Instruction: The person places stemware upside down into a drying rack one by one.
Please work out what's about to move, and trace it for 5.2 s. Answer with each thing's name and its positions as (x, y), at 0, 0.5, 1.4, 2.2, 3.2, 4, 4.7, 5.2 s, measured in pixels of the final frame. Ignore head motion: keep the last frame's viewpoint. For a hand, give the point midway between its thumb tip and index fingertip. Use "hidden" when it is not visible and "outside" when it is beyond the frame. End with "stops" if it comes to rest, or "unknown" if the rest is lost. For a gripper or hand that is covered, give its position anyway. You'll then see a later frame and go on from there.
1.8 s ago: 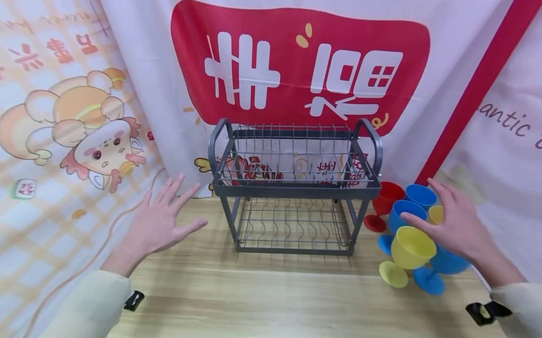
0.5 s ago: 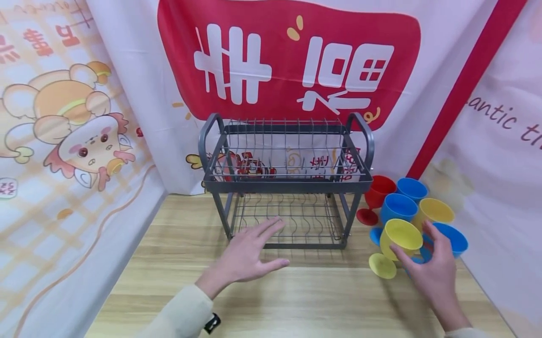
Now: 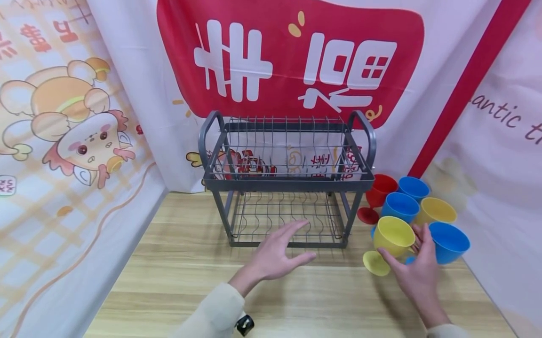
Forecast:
yellow plastic goblet: (392, 242) (387, 241) (326, 251) (304, 250) (294, 230) (307, 238) (347, 239) (389, 223)
left hand: (308, 236) (308, 233) (306, 239) (287, 241) (273, 229) (286, 239) (235, 219) (181, 158)
right hand: (397, 233) (381, 237) (316, 251) (294, 251) (299, 237) (304, 237) (344, 234) (385, 219)

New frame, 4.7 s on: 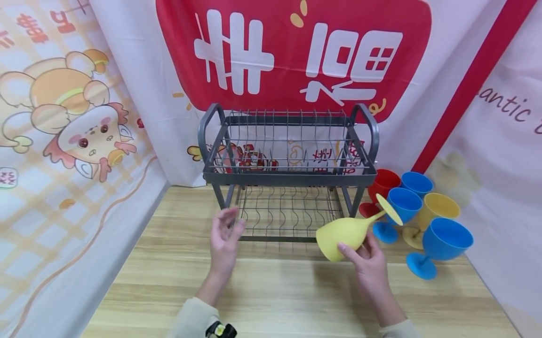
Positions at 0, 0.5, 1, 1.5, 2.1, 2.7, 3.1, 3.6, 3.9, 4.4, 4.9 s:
yellow plastic goblet: (348, 235) (391, 220) (427, 192) (444, 153) (394, 112) (341, 111) (334, 119) (332, 126) stops
left hand: (235, 214) (180, 152) (204, 139) (203, 142) stops
right hand: (345, 230) (387, 215) (420, 190) (438, 150) (386, 111) (335, 110) (328, 119) (328, 125) (329, 125) (335, 121) (393, 134)

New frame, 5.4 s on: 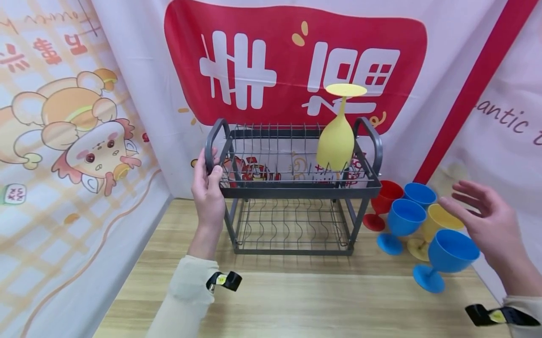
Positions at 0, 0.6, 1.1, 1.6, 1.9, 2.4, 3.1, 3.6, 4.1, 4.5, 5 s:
blue plastic goblet: (449, 255) (449, 255) (449, 255) (449, 255) (449, 255) (448, 252) (418, 242) (391, 238) (360, 236) (344, 236) (322, 237)
left hand: (209, 155) (209, 155) (209, 156) (209, 156) (209, 156) (209, 156) (208, 156) (209, 155) (207, 169) (217, 201) (275, 223)
right hand: (442, 189) (469, 225) (458, 239) (449, 249) (445, 249) (444, 247) (413, 237) (386, 237) (358, 236) (340, 237) (316, 238)

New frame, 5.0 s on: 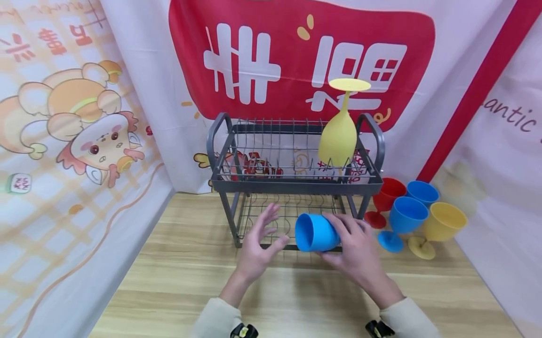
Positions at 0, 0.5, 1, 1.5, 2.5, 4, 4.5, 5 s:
blue plastic goblet: (323, 233) (316, 235) (314, 235) (313, 228) (318, 234) (384, 224) (410, 200) (424, 173)
left hand: (276, 218) (296, 228) (296, 230) (290, 227) (295, 238) (201, 179) (212, 163) (216, 157)
right hand: (317, 235) (307, 237) (307, 238) (320, 240) (319, 235) (383, 220) (409, 197) (422, 172)

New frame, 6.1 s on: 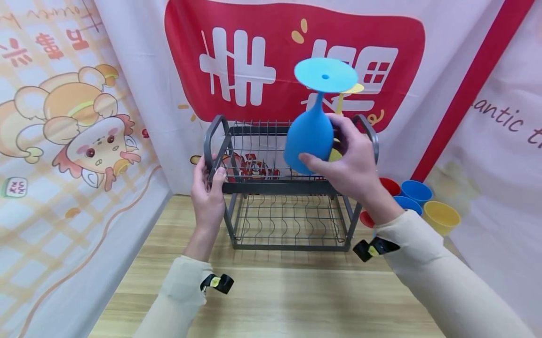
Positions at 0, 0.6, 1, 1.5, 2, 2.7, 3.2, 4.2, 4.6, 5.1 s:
blue plastic goblet: (311, 134) (287, 120) (288, 125) (289, 131) (291, 135) stops
right hand: (308, 134) (283, 121) (284, 124) (286, 132) (288, 136) (291, 131) (312, 134) (433, 159) (425, 187) (412, 200)

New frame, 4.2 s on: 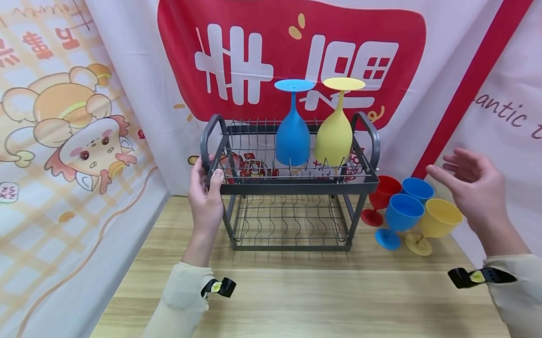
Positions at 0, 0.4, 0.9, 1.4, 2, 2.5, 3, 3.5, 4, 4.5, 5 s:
blue plastic goblet: (401, 217) (401, 217) (401, 217) (401, 217) (387, 216) (387, 217) (388, 218) (389, 221) (375, 226) (346, 231) (314, 242)
left hand: (210, 161) (210, 161) (210, 161) (210, 161) (210, 161) (210, 161) (209, 161) (211, 161) (210, 179) (239, 217) (289, 237)
right hand: (435, 157) (428, 185) (414, 198) (414, 199) (402, 207) (392, 213) (393, 215) (396, 217) (378, 224) (352, 235) (314, 246)

